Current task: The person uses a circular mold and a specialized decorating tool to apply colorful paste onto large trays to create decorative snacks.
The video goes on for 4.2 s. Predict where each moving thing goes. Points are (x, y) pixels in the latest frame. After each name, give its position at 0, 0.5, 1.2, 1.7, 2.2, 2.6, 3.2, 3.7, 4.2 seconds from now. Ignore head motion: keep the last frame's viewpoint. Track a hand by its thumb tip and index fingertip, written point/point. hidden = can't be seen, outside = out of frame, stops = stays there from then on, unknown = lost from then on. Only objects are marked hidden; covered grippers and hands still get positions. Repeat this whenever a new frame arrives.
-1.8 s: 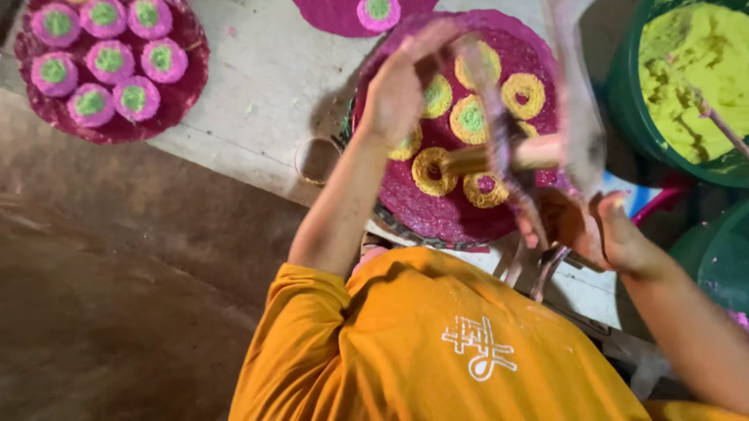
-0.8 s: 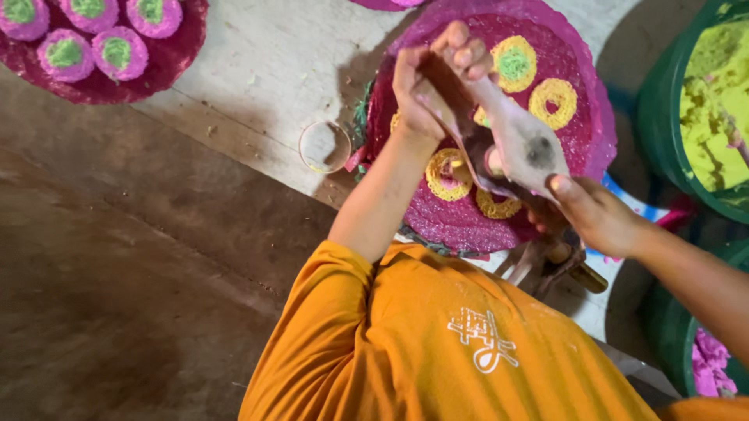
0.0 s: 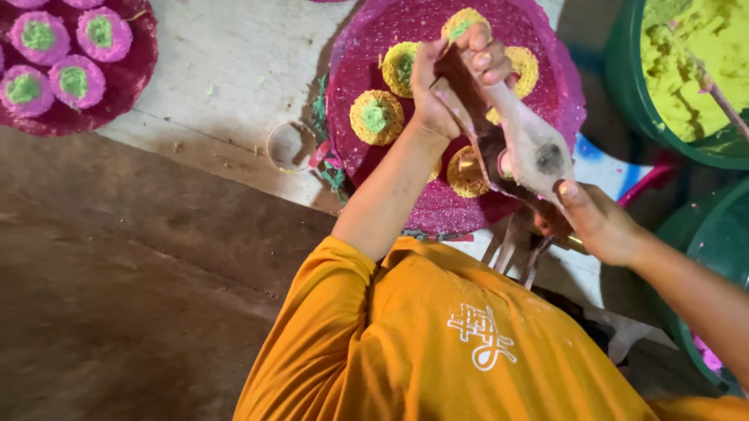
wooden press with brass nozzle (pink paste): (524, 158) (577, 142) (551, 112) (556, 69) (527, 69) (678, 205) (604, 206) stops
left hand: (442, 48)/(470, 60) (500, 10)/(544, 20) outside/(515, 6) outside outside (311, 53)/(327, 43) (335, 126)/(325, 110) (336, 120)/(331, 115) (347, 123)/(354, 109)
right hand: (576, 182)/(545, 213) (633, 168)/(576, 186) (595, 144)/(567, 172) (592, 97)/(573, 137) (565, 103)/(534, 135) (679, 280)/(636, 257) (596, 234)/(627, 247) (538, 125)/(555, 114) (544, 129)/(552, 129)

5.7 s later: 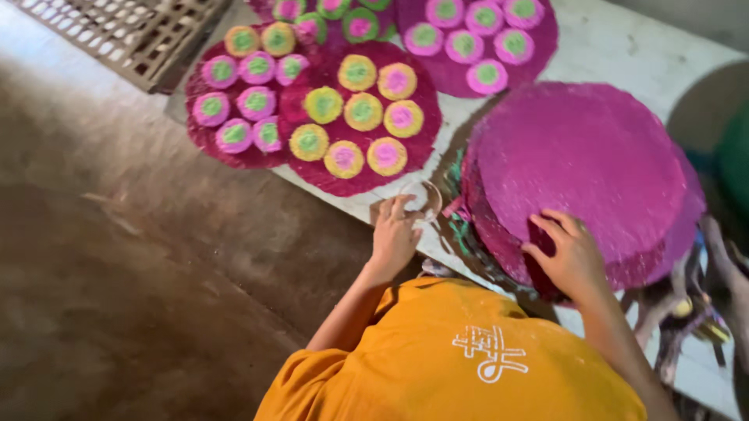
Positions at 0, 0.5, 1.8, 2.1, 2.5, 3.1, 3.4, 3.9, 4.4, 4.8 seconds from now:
wooden press with brass nozzle (yellow paste): (679, 306) (679, 306) (712, 226) (629, 186) (638, 194) (638, 194) (638, 194) (605, 182) (603, 215) (567, 183)
white ring mold: (419, 200) (425, 182) (545, 219) (540, 219) (581, 241) (537, 222) (515, 226) (531, 210) (538, 209) (538, 209)
left hand: (419, 231)/(423, 214) (423, 211)/(424, 203) (529, 202)/(527, 181) (532, 199)/(526, 190) (583, 226)/(586, 214) (406, 209)/(403, 174) (492, 227)/(491, 188) (512, 200)/(524, 171) (482, 133)/(566, 117) (455, 126)/(488, 136)
right hand: (525, 246)/(536, 219) (537, 263)/(539, 252) (708, 303)/(680, 259) (619, 239)/(667, 193) (596, 225)/(602, 202) (552, 202)/(539, 201) (520, 217)/(517, 198) (599, 239)/(634, 203) (631, 243)/(598, 273) (595, 196)/(616, 245)

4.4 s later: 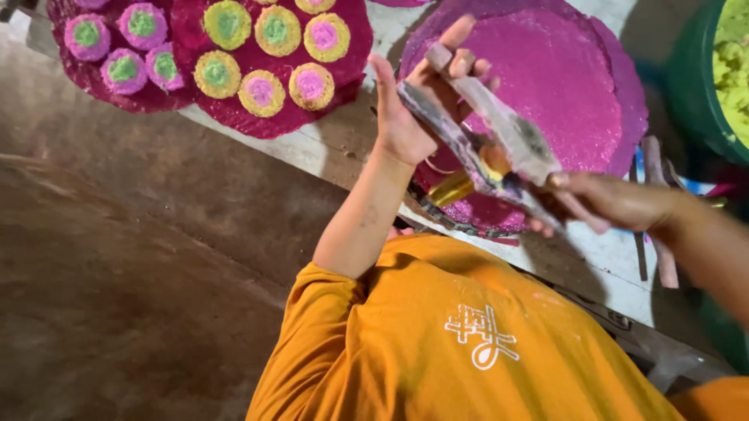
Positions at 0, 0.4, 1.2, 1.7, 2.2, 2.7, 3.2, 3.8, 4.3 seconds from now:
wooden press with brass nozzle (yellow paste): (506, 152) (463, 117) (455, 112) (584, 107) (684, 194) (608, 308) outside outside outside
white ring mold: (442, 154) (442, 154) (442, 154) (442, 154) (464, 127) (468, 76) stops
wooden spatula with yellow paste: outside outside outside outside outside outside outside outside (744, 40)
left hand: (365, 59)/(462, 28) (341, 52)/(381, 62) (344, 47)/(378, 62) (461, 125)/(436, 62) (461, 164)/(434, 82) (535, 292)/(568, 250) (482, 306)/(515, 312) (648, 223)/(689, 207) (735, 27)/(726, 6)
right hand: (556, 173)/(526, 207) (513, 125)/(540, 178) (495, 129)/(507, 152) (654, 135)/(622, 173) (713, 252)/(623, 236) (568, 334)/(619, 295) outside outside outside

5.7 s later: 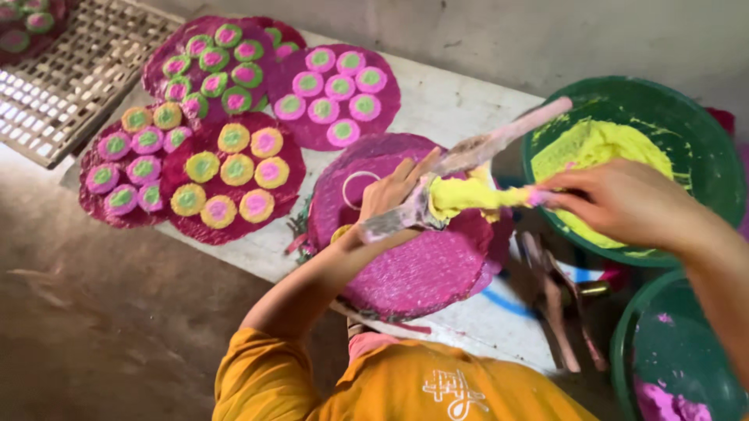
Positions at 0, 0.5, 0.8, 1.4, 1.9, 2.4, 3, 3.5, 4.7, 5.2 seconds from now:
wooden press with brass nozzle (yellow paste): (433, 193) (346, 204) (329, 192) (340, 200) (353, 202) (337, 158) (337, 155) (436, 236) (415, 243) (476, 230)
wooden spatula with yellow paste: (521, 198) (438, 217) (379, 197) (401, 180) (392, 208) (400, 231) (521, 200) (582, 221) stops
round tray stacked with purple sheets: (410, 228) (410, 228) (410, 228) (410, 228) (410, 228) (410, 228) (410, 228) (410, 228) (410, 228) (427, 213)
left hand: (445, 204)/(435, 150) (372, 217)/(375, 204) (355, 201)/(354, 180) (353, 193)/(337, 158) (365, 202)/(365, 190) (349, 167)/(322, 126) (355, 170)/(343, 152) (407, 271)/(424, 233) (361, 264)/(381, 225) (331, 238)/(337, 219)
right hand: (544, 202)/(530, 192) (473, 238)/(454, 221) (405, 211)/(396, 191) (452, 201)/(433, 186) (422, 221)/(420, 213) (413, 242)/(410, 224) (530, 217)/(532, 211) (517, 204)/(506, 140) (468, 316)/(453, 266) (462, 302)/(461, 260)

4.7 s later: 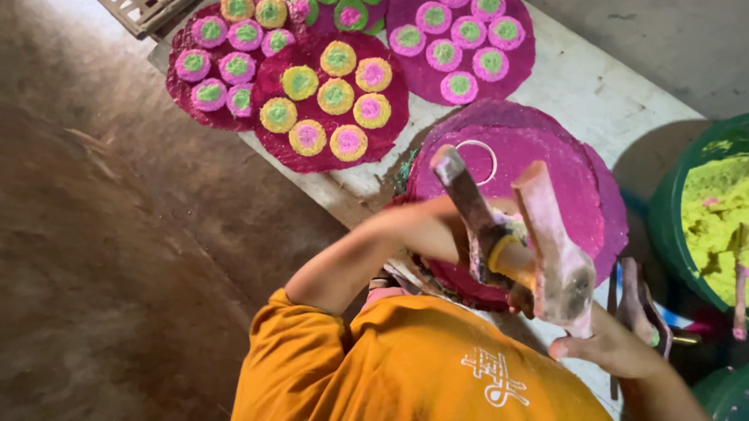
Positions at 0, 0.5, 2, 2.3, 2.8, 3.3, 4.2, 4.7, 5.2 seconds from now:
wooden press with brass nozzle (yellow paste): (527, 257) (604, 266) (525, 256) (500, 227) (503, 221) (480, 219) (645, 249) (518, 219) (482, 182)
white ring mold: (474, 163) (474, 163) (474, 163) (474, 163) (474, 163) (474, 163) (467, 199) stops
left hand: (479, 273)/(516, 238) (403, 209)/(413, 189) (434, 176)/(466, 160) (397, 150)/(422, 152) (423, 148)/(437, 152) (403, 143)/(417, 152) (460, 233)/(466, 159) (434, 121)/(497, 120) (391, 113)/(414, 127)
right hand: (555, 348)/(540, 284) (571, 341)/(565, 287) (591, 285)/(547, 301) (561, 247)/(551, 254) (554, 241)/(567, 285) (524, 249)/(527, 284) (710, 311)/(602, 288) (571, 244)/(546, 256) (520, 190)/(528, 239)

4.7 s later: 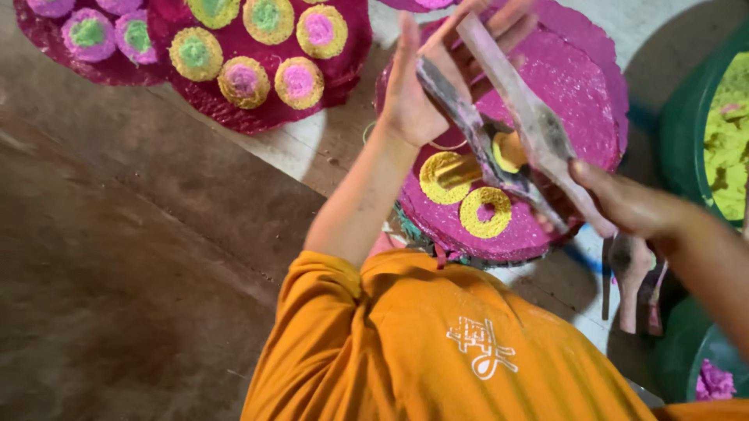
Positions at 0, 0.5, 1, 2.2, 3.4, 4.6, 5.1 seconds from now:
wooden press with brass nozzle (yellow paste): (515, 143) (468, 101) (470, 77) (666, 170) (678, 190) (558, 270) (596, 398)
white ring mold: (445, 124) (445, 124) (445, 124) (446, 111) (441, 116) (534, 78) (534, 78)
left hand: (399, 23)/(484, 9) (337, 18)/(372, 35) outside/(387, 8) (461, 123)/(459, 122) (398, 115)/(428, 94) (568, 242)/(545, 228) (548, 371)/(545, 352)
right hand: (576, 163)/(543, 175) (516, 105)/(524, 160) (514, 94)/(528, 131) (702, 237)/(601, 218) (692, 253)/(611, 223) (635, 349)/(695, 301) outside/(650, 410)

